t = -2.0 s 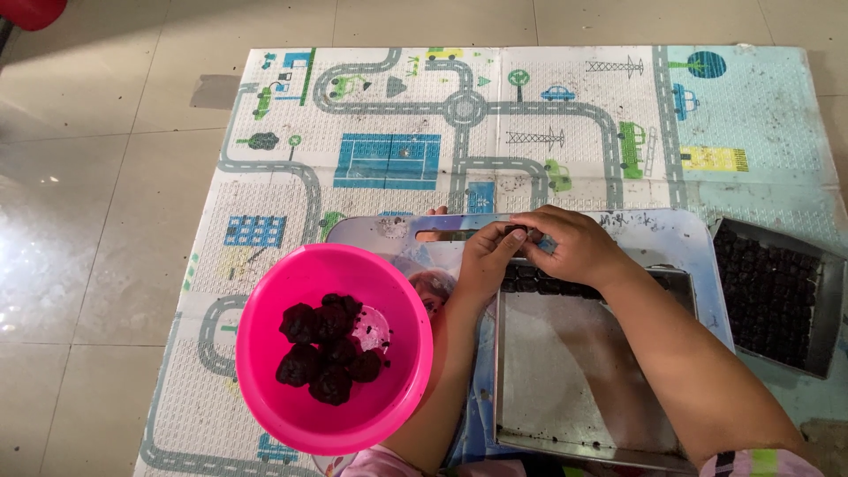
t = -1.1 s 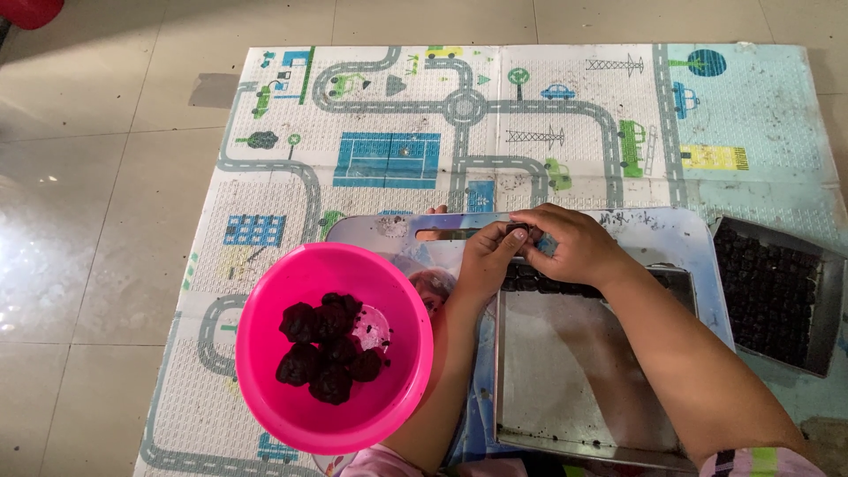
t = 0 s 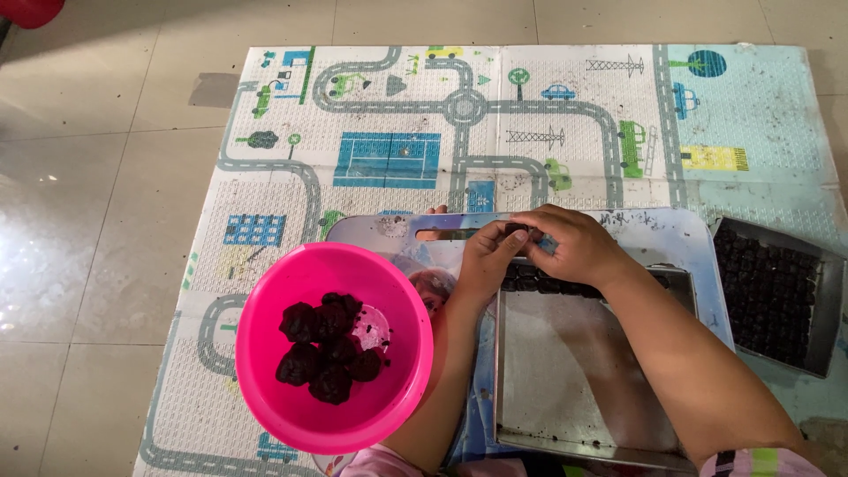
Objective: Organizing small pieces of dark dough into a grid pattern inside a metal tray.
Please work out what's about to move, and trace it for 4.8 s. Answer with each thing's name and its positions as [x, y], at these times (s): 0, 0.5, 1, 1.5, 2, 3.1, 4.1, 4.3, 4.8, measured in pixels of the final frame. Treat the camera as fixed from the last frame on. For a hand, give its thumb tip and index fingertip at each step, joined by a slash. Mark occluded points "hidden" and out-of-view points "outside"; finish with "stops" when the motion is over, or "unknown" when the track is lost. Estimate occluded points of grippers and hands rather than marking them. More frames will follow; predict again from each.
left hand: [520, 231]/[526, 232] [517, 230]/[525, 227] [512, 227]/[513, 213] [512, 226]/[515, 222] [512, 227]/[515, 216] [518, 233]/[511, 209] stops

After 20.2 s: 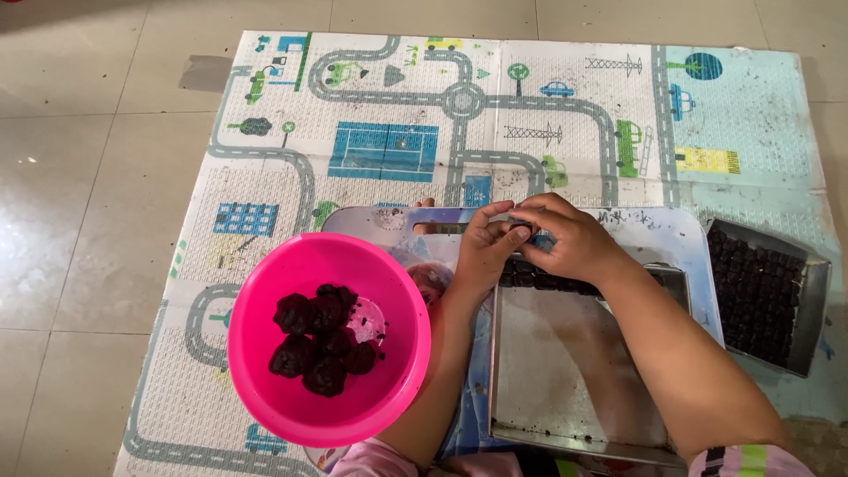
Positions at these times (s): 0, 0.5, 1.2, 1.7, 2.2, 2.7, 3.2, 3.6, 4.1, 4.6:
small dark dough piece: [526, 229] [525, 228] [525, 227] [525, 226] [525, 218] [526, 216] [540, 215] [648, 265] [656, 290] [656, 287]
left hand: [523, 228]/[510, 202] [523, 227]/[512, 202] [523, 225]/[526, 222] [521, 224]/[527, 224] [515, 222]/[520, 211] stops
right hand: [520, 240]/[509, 214] [520, 237]/[513, 216] [520, 234]/[515, 218] [520, 232]/[515, 217] [527, 225]/[517, 205] [531, 220]/[521, 202] [538, 218]/[542, 201] [638, 274]/[643, 244] [660, 300]/[659, 282] [662, 292]/[662, 284]

